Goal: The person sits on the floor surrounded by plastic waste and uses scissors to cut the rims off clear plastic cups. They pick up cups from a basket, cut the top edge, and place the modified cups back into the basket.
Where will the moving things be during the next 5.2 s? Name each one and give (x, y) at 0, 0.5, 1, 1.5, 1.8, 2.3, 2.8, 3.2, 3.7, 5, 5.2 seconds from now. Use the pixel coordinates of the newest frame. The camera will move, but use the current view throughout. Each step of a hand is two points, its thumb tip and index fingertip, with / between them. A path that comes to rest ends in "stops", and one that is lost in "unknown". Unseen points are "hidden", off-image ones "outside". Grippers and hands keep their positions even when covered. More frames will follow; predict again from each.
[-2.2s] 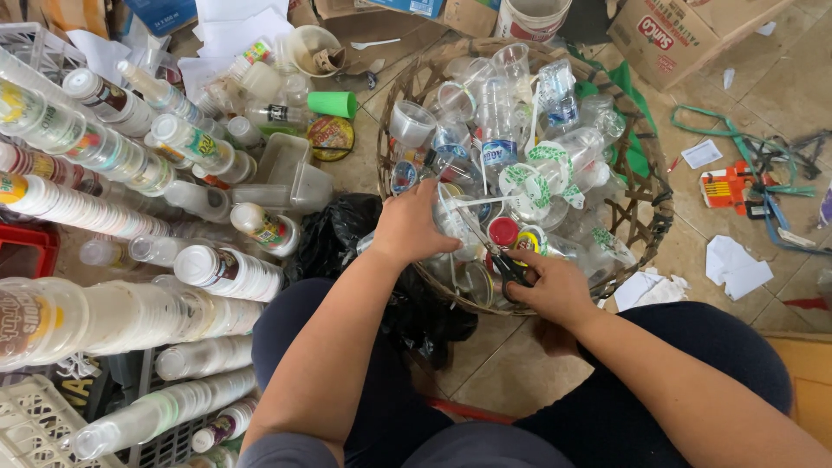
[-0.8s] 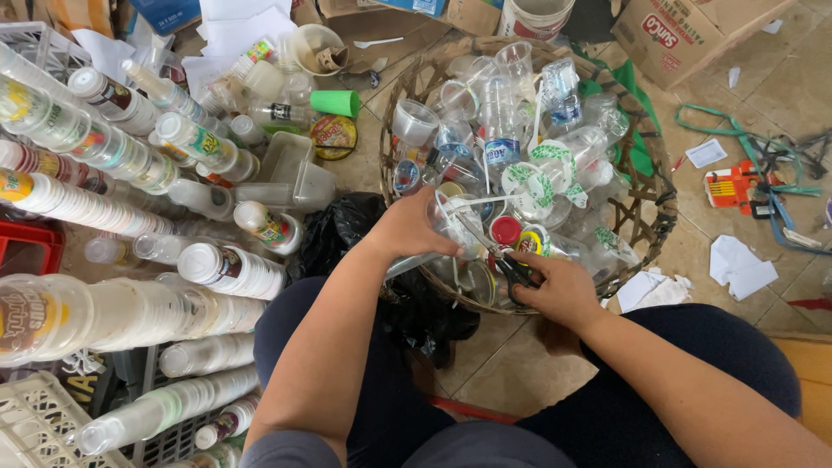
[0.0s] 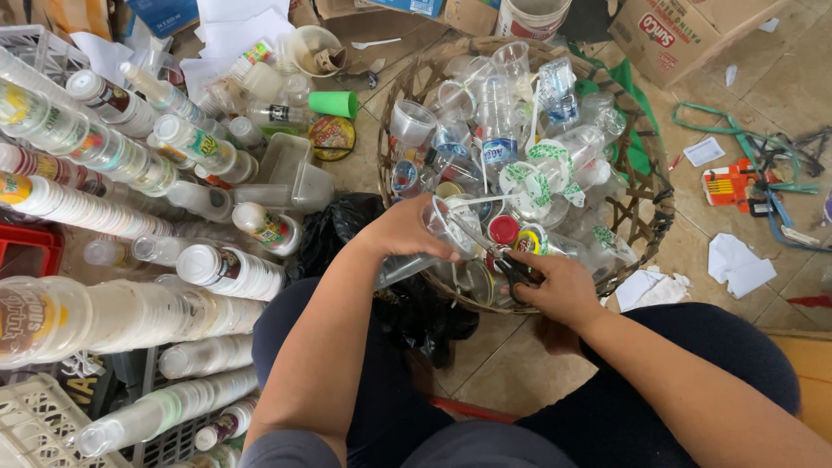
black-handled scissors: (499, 256) (527, 231) (577, 176) (552, 187) (551, 184) (544, 185) (528, 186) (592, 163) (561, 174) (494, 239) (493, 238)
clear plastic cup: (426, 246) (457, 229) (499, 239) (457, 218) (454, 216) (453, 219) (453, 233) (480, 197) (462, 200) (408, 203) (408, 202)
left hand: (456, 263)/(445, 217) (473, 271)/(472, 202) (504, 287)/(510, 206) (499, 237)/(514, 195) (494, 219)/(511, 194) (495, 213)/(510, 196) (490, 222)/(491, 197) (507, 227)/(465, 160) (519, 226)/(501, 172) (450, 203)/(450, 150) (450, 200)/(453, 150)
right hand: (516, 290)/(511, 253) (527, 257)/(529, 233) (529, 207)/(543, 193) (504, 216)/(519, 203) (506, 218)/(522, 202) (509, 224)/(522, 204) (504, 225)/(512, 201) (550, 201)/(564, 183) (524, 208)/(540, 190) (492, 275)/(503, 252) (491, 274)/(502, 252)

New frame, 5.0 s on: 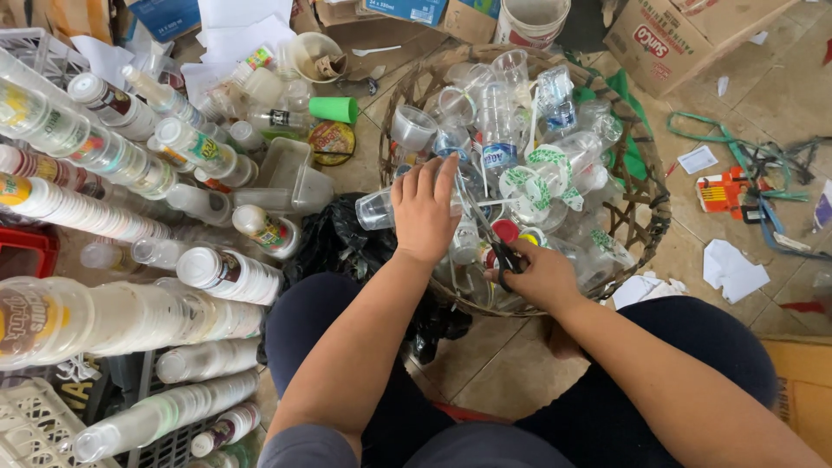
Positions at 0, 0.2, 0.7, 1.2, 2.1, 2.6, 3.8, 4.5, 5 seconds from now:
black-handled scissors: (494, 241) (493, 239) (492, 238) (491, 236) (496, 237) (497, 237) (504, 233) (549, 199) (571, 196)
clear plastic cup: (411, 204) (411, 204) (413, 206) (416, 209) (422, 216) (423, 220) (441, 223) (483, 217) (495, 222)
left hand: (451, 204)/(453, 152) (451, 202)/(456, 153) (455, 208)/(456, 151) (458, 211)/(456, 154) (466, 219)/(456, 159) (467, 225)/(452, 161) (480, 241)/(461, 172) (503, 250)/(501, 186) (517, 271)/(499, 178)
right hand: (493, 276)/(503, 253) (491, 276)/(502, 253) (489, 276)/(501, 254) (490, 271)/(503, 252) (499, 268)/(509, 251) (498, 268)/(512, 249) (519, 266)/(518, 242) (516, 236)/(534, 216) (528, 229)/(541, 213)

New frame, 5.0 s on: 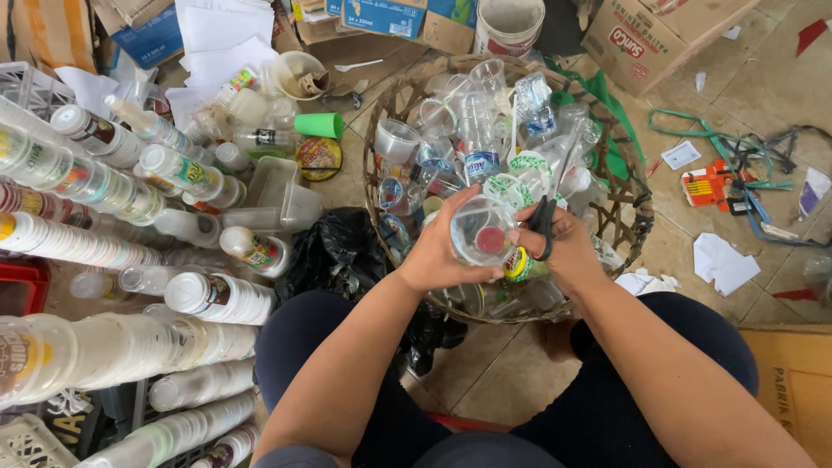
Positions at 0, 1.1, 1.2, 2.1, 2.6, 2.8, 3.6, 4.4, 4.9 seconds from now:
black-handled scissors: (550, 200) (500, 244) (499, 243) (500, 239) (505, 239) (506, 239) (509, 238) (515, 238) (517, 237)
clear plastic cup: (477, 230) (450, 211) (451, 211) (450, 212) (454, 212) (453, 212) (457, 215) stops
left hand: (501, 277)/(478, 187) (488, 240)/(416, 187) (489, 241)/(416, 191) (494, 242)/(417, 202) (491, 245)/(419, 198) (488, 243)/(418, 194) (487, 248)/(428, 188) (484, 251)/(435, 183) (481, 257)/(438, 187)
right hand: (511, 235)/(522, 218) (477, 284)/(487, 263) (475, 286)/(487, 261) (475, 277)/(488, 259) (486, 276)/(498, 263) (487, 275)/(499, 266) (497, 276)/(507, 265) (503, 276)/(513, 266) (507, 277)/(516, 268)

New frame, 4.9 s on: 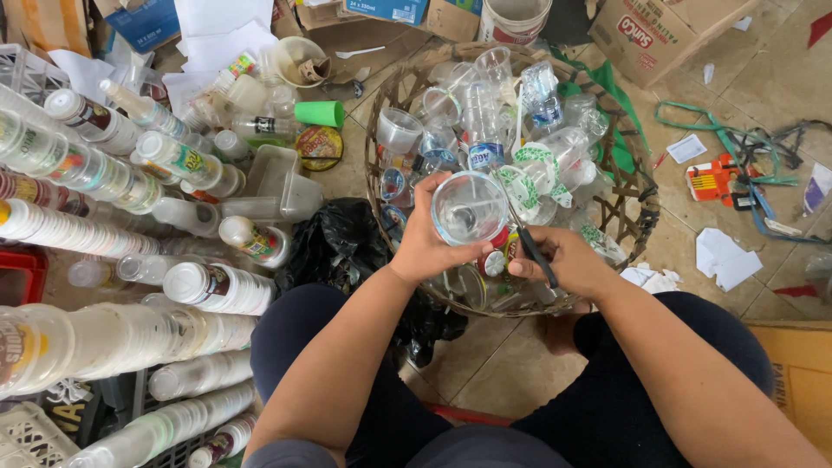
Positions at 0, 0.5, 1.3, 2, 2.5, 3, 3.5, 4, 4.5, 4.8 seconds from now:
black-handled scissors: (523, 230) (526, 231) (545, 207) (543, 195) (517, 226) (482, 252) (481, 246) stops
clear plastic cup: (467, 211) (470, 214) (480, 231) (475, 225) (431, 212) (400, 210) (397, 216) (399, 220) (404, 226) (407, 229)
left hand: (487, 250)/(444, 177) (490, 255)/(455, 179) (490, 269)/(476, 193) (494, 269)/(475, 189) (480, 244)/(453, 173) (456, 230)/(436, 163) (451, 228)/(432, 163) (454, 232)/(433, 167) (459, 231)/(431, 166) (463, 232)/(431, 168)
right hand: (513, 270)/(521, 261) (518, 269)/(529, 263) (522, 242)/(528, 231) (510, 227)/(514, 220) (496, 267)/(511, 247) (479, 295)/(490, 266) (480, 281)/(490, 259) (484, 281)/(487, 258) (481, 277)/(492, 255) (481, 279)/(494, 260)

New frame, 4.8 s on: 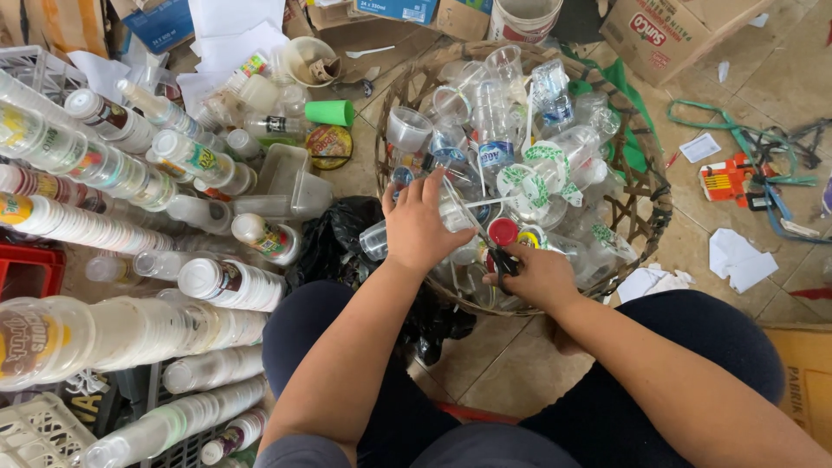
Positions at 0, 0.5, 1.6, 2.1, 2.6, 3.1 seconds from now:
black-handled scissors: (490, 243) (495, 246) (498, 246) (499, 247) (501, 245) (554, 195)
clear plastic cup: (413, 229) (416, 232) (425, 231) (430, 235) (434, 240) (488, 232)
left hand: (470, 232)/(438, 168) (474, 236)/(440, 172) (477, 239)/(441, 177) (474, 245)/(445, 184) (476, 249)/(447, 187) (483, 277)/(484, 196)
right hand: (488, 279)/(501, 260) (493, 277)/(504, 255) (510, 274)/(510, 249) (501, 276)/(507, 249) (503, 276)/(506, 249) (534, 219)/(532, 222)

